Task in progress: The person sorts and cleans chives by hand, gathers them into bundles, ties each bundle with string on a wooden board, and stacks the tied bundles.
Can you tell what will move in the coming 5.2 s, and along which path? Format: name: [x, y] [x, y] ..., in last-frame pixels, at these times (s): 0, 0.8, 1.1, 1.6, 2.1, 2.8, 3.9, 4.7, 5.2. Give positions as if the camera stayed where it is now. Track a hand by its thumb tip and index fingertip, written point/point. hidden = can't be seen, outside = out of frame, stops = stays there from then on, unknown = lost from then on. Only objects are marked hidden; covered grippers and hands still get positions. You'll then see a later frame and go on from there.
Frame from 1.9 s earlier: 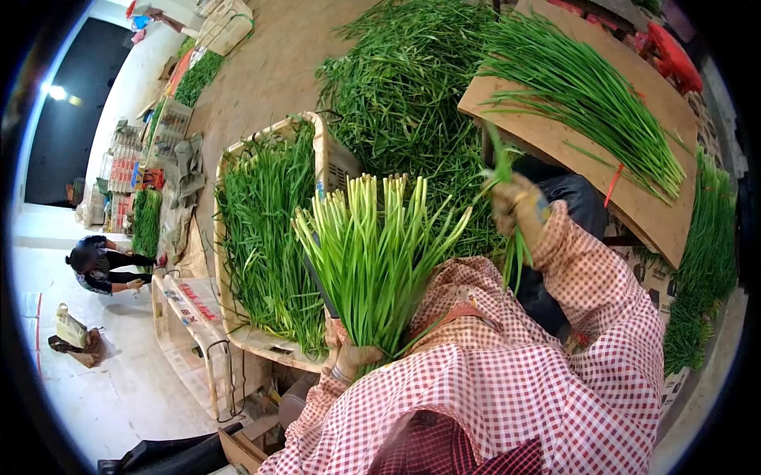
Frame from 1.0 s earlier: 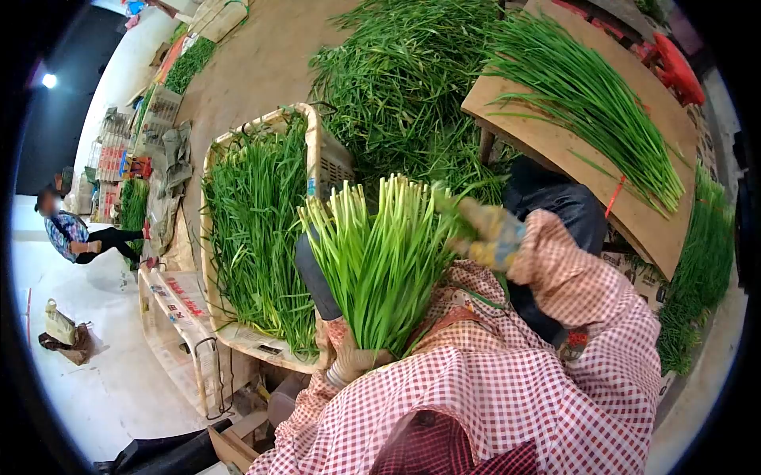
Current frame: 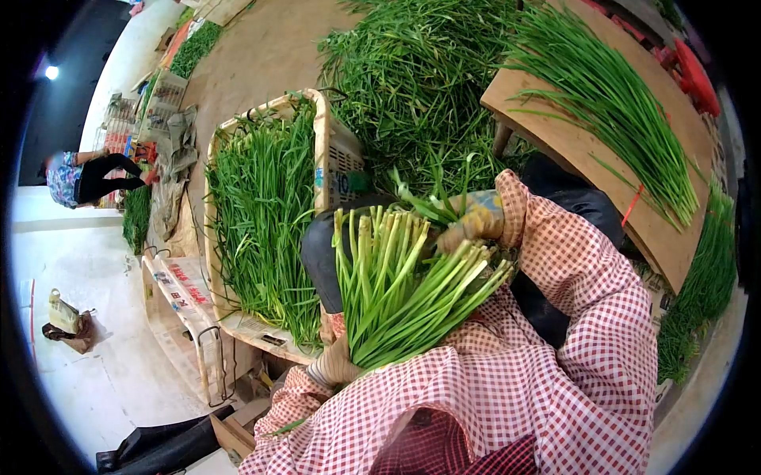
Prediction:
bunch of green chives: hidden hidden hidden hidden hidden [344, 274] [463, 281] [427, 278] [412, 271]
right hand: [431, 224]/[411, 231] [440, 145]/[449, 142] [421, 228]/[415, 213] [438, 182]/[451, 162] [408, 155]/[413, 150] [471, 183]/[418, 192] [459, 166]/[434, 176] [527, 199]/[515, 206] [557, 142]/[547, 138]

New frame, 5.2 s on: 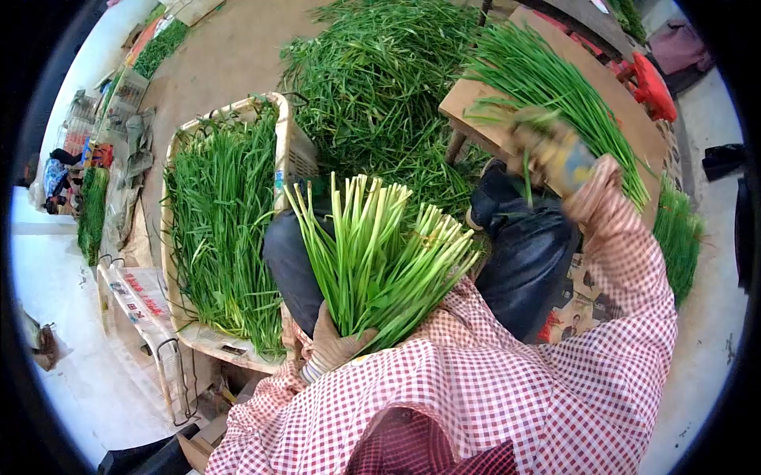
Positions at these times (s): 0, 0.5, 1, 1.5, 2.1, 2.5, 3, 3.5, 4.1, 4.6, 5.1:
bunch of green chives: [375, 267] [373, 268] [381, 267] [393, 269] [381, 254] [393, 271] [404, 263] [392, 258] [388, 260] [375, 272] [399, 285]
left hand: [377, 332]/[340, 288] [377, 327]/[353, 284] [381, 327]/[357, 280] [378, 324]/[369, 285] [382, 330]/[370, 287] [380, 334]/[362, 290] [390, 326]/[373, 288] [377, 306]/[366, 282] [352, 291]/[362, 280] [334, 310]/[342, 292] [349, 318]/[358, 294]
right hand: [513, 140]/[503, 138] [427, 273]/[420, 222] [405, 290]/[403, 268] [453, 160]/[457, 165] [351, 300]/[347, 285] [463, 62]/[458, 65] [397, 211]/[386, 211] [401, 177]/[406, 175] [395, 158]/[396, 159] [445, 216]/[455, 201] [418, 164]/[346, 172]

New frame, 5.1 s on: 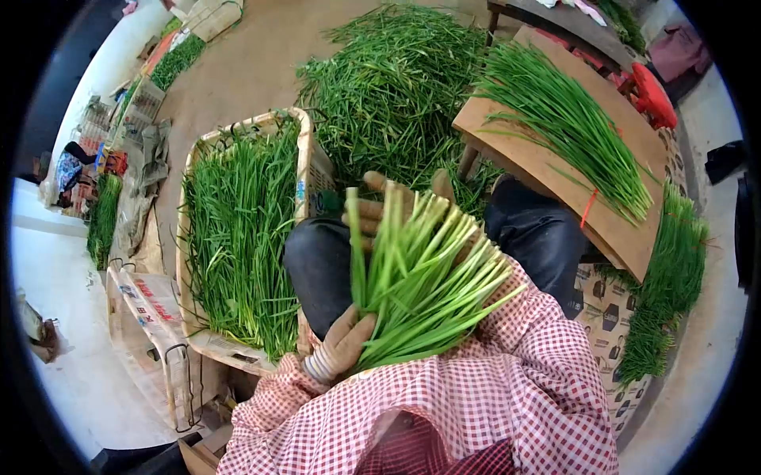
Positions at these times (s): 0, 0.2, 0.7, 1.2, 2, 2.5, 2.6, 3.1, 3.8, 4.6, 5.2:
bunch of green chives: [419, 285] [434, 288] [423, 278] [426, 282] [418, 81] [334, 181] [311, 168] [325, 102] [437, 180] [485, 197] [526, 193]
left hand: [368, 319]/[377, 298] [387, 307]/[391, 280] [483, 324]/[493, 232] [455, 283]/[421, 218] [432, 406]/[480, 326] [327, 253]/[359, 206] [327, 226]/[381, 194] [413, 185]/[435, 143] [424, 194]/[452, 165] [533, 386]/[563, 349] [526, 150]/[565, 141]
right hand: [437, 170]/[371, 177] [467, 174]/[416, 173] [446, 181]/[418, 188] [482, 216]/[450, 188] outside [365, 366]/[313, 344] [368, 374]/[325, 362] [428, 242]/[439, 157] [548, 257]/[528, 204] [570, 201]/[556, 170] [585, 263]/[593, 227]

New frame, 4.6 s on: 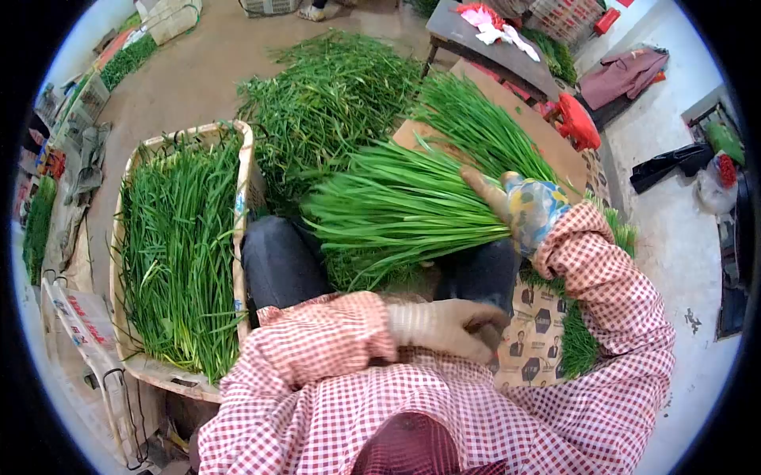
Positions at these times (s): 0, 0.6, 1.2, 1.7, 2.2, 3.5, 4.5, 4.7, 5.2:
bunch of green chives: [422, 204] [457, 202] [502, 157] [518, 149] [514, 142] [499, 137] [492, 137] [494, 138] [492, 144]
red tying string: [510, 211] [510, 211] [510, 211] [510, 211] [510, 211] [510, 211] [510, 211] [510, 211] [536, 161]
left hand: [491, 362]/[509, 331] [457, 166]/[492, 158] [437, 24]/[425, 21] [531, 195]/[549, 146] [530, 197]/[548, 148] [531, 197]/[545, 159] [533, 200]/[544, 161] [534, 200]/[538, 167] [533, 203]/[537, 170]
right hand: [499, 203]/[485, 180] [515, 262]/[519, 231] [549, 214]/[544, 181] [560, 216]/[548, 177] [542, 184]/[549, 171] [548, 203]/[551, 171] [543, 211]/[549, 174] [541, 212]/[549, 178] [536, 164]/[540, 158]

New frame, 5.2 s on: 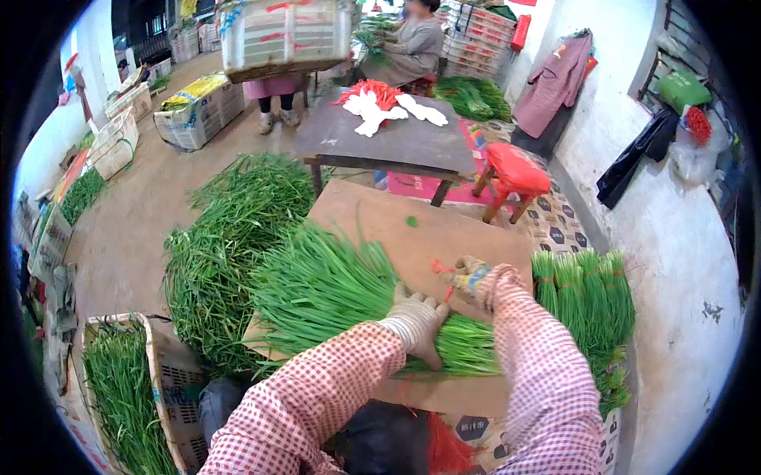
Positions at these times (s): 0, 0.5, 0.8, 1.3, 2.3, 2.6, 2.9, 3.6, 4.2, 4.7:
bunch of green chives: [363, 303] [356, 305] [358, 306] [374, 315] [382, 316] [372, 310] [366, 309] [361, 312] [378, 310] [403, 322]
red tying string: [447, 283] [464, 301] [462, 306] [447, 336] [447, 336] [470, 337] [470, 334] [453, 334] [445, 339] [421, 350]
left hand: [432, 365]/[440, 308] [432, 365]/[440, 310] [432, 363]/[439, 307] [432, 365]/[450, 307] [431, 364]/[446, 305] [432, 367]/[448, 308] [432, 367]/[449, 308] [433, 365]/[445, 309] [422, 365]/[458, 303] [421, 371]/[457, 312]
right hand: [443, 295]/[456, 272] [468, 279]/[472, 272] [460, 310]/[459, 303] [470, 384]/[470, 365] [438, 391]/[444, 384] [466, 345]/[492, 318] [466, 332]/[489, 306] [447, 307]/[449, 307] [455, 349]/[452, 344] [408, 394]/[407, 394]

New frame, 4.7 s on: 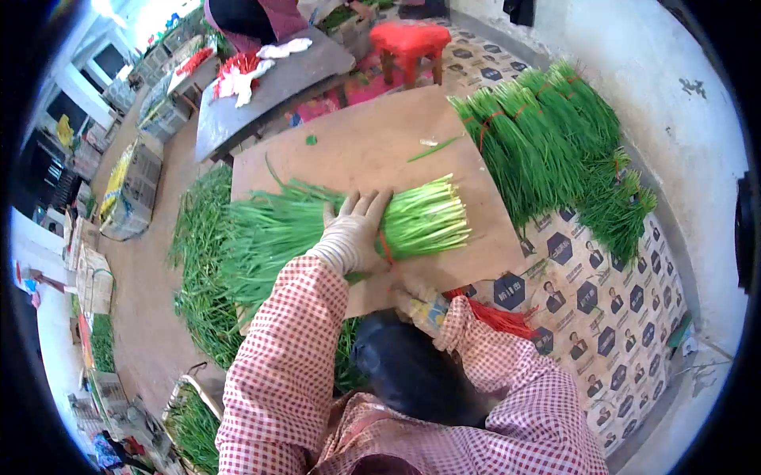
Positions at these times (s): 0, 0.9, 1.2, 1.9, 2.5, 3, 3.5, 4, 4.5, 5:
bunch of green chives: [333, 232] [344, 235] [336, 241] [304, 259] [304, 259] [342, 243] [356, 108] [262, 243] [300, 265] [302, 265]
red tying string: [385, 247] [413, 280] [413, 280] [413, 280] [438, 241] [427, 285] [370, 220] [309, 151] [362, 232] [364, 230]
left hand: [385, 267]/[384, 192] [421, 253]/[410, 192] [425, 258]/[414, 181] [325, 371]/[310, 352] [397, 351]/[398, 323] [374, 257]/[397, 246] [386, 240]/[356, 185] [196, 287]/[221, 240] [200, 275]/[162, 244] [380, 267]/[326, 213]
right hand: [391, 297]/[393, 296] [454, 190]/[464, 187] [494, 269]/[494, 253] [387, 284]/[375, 267] [426, 169]/[425, 177] [400, 291]/[382, 253] [379, 242]/[355, 172] [356, 236]/[329, 173] [383, 174]/[378, 144] [414, 245]/[376, 188]

